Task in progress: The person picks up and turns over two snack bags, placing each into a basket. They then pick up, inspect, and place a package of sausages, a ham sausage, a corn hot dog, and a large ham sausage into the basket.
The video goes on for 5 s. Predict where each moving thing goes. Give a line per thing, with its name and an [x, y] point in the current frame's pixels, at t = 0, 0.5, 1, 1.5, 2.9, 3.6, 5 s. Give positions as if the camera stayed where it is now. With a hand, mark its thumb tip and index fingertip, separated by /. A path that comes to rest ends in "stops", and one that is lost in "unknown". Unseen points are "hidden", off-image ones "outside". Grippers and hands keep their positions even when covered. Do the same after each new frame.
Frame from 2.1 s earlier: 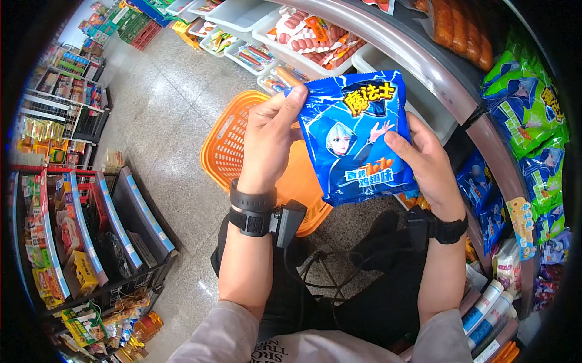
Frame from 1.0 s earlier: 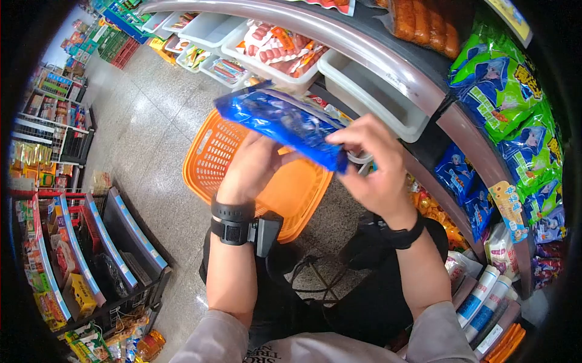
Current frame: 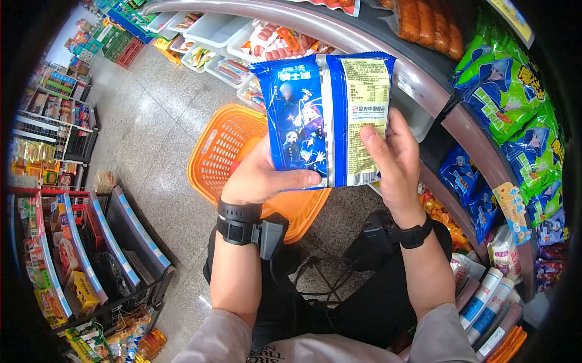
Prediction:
blue snack bag: [326, 122] [327, 121] [327, 122] [344, 108] [448, 195] [462, 188] hidden
left hand: [320, 182]/[319, 127] [321, 177]/[317, 125] [320, 179]/[317, 124] [321, 144]/[300, 101] [401, 185]/[399, 174] [463, 164]/[460, 152] [555, 250]/[562, 229]
right hand: [366, 129]/[361, 110] [385, 120]/[365, 113] [386, 121]/[364, 114] [390, 117]/[372, 107] [447, 188]/[473, 166] [468, 173]/[472, 167] unknown

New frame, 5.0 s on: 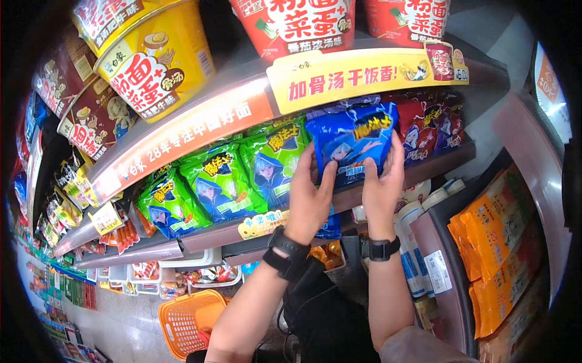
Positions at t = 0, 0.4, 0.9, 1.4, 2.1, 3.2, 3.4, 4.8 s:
blue snack bag: [353, 141] [354, 141] [354, 147] [354, 147] [354, 147] [354, 147] [351, 149] [176, 156]
blue snack bag: [330, 226] [330, 226] [330, 226] [317, 229] [277, 271] [267, 129] [263, 127] [263, 127]
left hand: [337, 166]/[321, 145] [344, 164]/[323, 141] [318, 203]/[308, 178] [309, 240]/[304, 223] [271, 310]/[259, 280] [245, 171]/[222, 144] [318, 200]/[304, 164] [189, 153]/[178, 143]
right hand: [370, 159]/[390, 130] [377, 159]/[392, 131] [376, 187]/[381, 167] [329, 223]/[336, 209] [304, 273]/[301, 245] [273, 154]/[290, 116] [367, 155]/[389, 125] [358, 165]/[390, 141]

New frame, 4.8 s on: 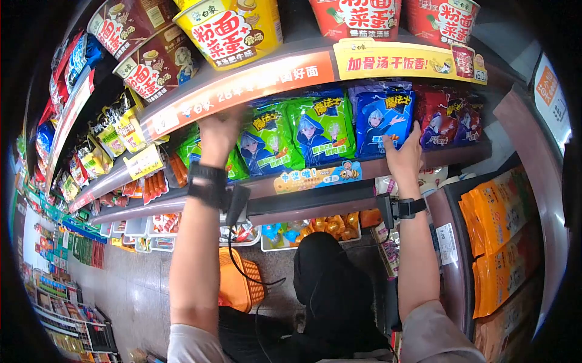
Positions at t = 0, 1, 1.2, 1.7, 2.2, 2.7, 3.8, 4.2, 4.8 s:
blue snack bag: [383, 123] [197, 152] [186, 143] [188, 132] [167, 149] hidden hidden hidden hidden
white and red pack of small sausages: [155, 185] [155, 185] [155, 185] [155, 185] [155, 185] [155, 185] [132, 194] [139, 240] [163, 259]
left hand: [240, 107]/[229, 98] [199, 170]/[206, 164] [181, 165]/[187, 155] [190, 149]/[191, 135] [186, 263]/[182, 249] [94, 328]/[86, 326] [162, 271]/[158, 265] [143, 259]/[141, 249] [150, 267]/[162, 250]
right hand: [388, 139]/[417, 123] [225, 151]/[234, 125] [205, 132]/[220, 110] [211, 111]/[225, 104] [161, 215]/[169, 213] [160, 228]/[163, 219] [139, 202]/[133, 191] [145, 242]/[145, 231] [165, 261]/[160, 235]

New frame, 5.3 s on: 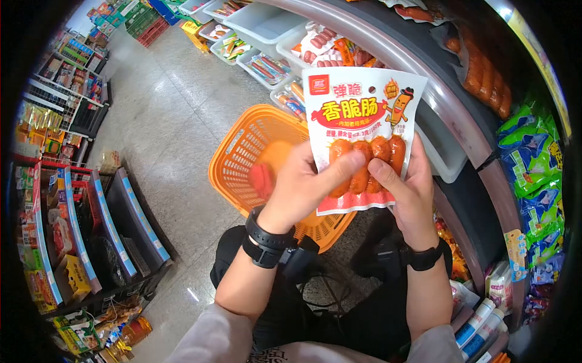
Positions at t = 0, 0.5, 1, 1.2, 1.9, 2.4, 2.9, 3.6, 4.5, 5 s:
white and red pack of small sausages: [361, 139] [361, 142] [359, 139] [361, 137] [399, 121] [363, 133] [360, 131] hidden [326, 215] [326, 215]
left hand: [348, 150]/[357, 138] [354, 174]/[361, 140] [342, 169]/[355, 134] [348, 166]/[354, 134] [363, 164]/[340, 112] [355, 153]/[361, 135] [345, 144]/[355, 132] [325, 187]/[324, 181] [325, 183]/[324, 171] [332, 124]/[329, 112]
right hand: [376, 159]/[384, 124] [395, 162]/[392, 128] [390, 165]/[389, 129] [389, 165]/[389, 133] [402, 154]/[405, 126] [409, 149]/[398, 134] [402, 149]/[392, 138] [326, 196]/[328, 183] [335, 190]/[335, 180] [347, 177]/[351, 168]

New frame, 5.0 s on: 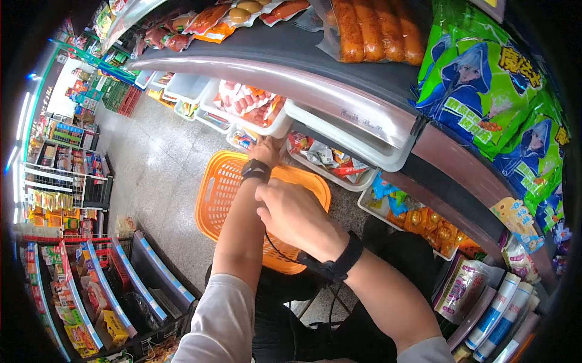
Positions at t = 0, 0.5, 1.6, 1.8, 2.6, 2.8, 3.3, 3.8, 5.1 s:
wrapped ham sausage with blue label: hidden [241, 136] [224, 193] [212, 209] [215, 212] [221, 206] [226, 196] [230, 196] [231, 197]
left hand: [283, 148]/[277, 137] [238, 137]/[232, 134] [202, 218]/[192, 191] [180, 226]/[183, 197] [172, 230]/[186, 199] [172, 223]/[192, 195] [175, 208]/[193, 188] [181, 210]/[195, 191] [187, 204]/[207, 199]
right hand: [263, 208]/[266, 198] [266, 212]/[265, 198] [241, 189]/[239, 150] [260, 197]/[247, 165] [268, 195]/[256, 160] [267, 185]/[259, 150] [285, 147]/[252, 149] [279, 152]/[262, 145] [266, 169]/[263, 180]

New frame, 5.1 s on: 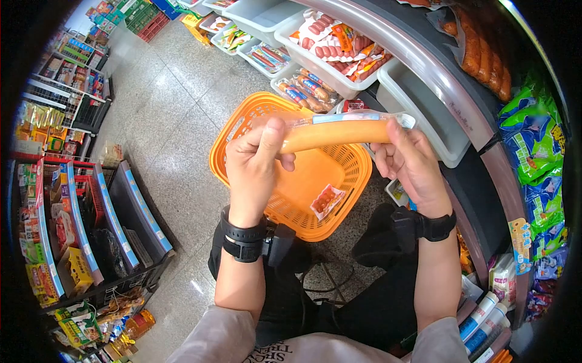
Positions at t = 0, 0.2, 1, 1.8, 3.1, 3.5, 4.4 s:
wrapped ham sausage with blue label: [338, 132] [335, 133] [341, 123] [346, 113] stops
left hand: [276, 120]/[298, 125] [268, 117]/[293, 142] [287, 125]/[300, 137] [279, 122]/[297, 130] [280, 123]/[287, 155] stops
right hand: [396, 118]/[370, 128] [407, 108]/[377, 142] [403, 109]/[378, 129] [414, 109]/[382, 108] [411, 113]/[385, 104] [412, 113]/[388, 104] [413, 112]/[385, 101]

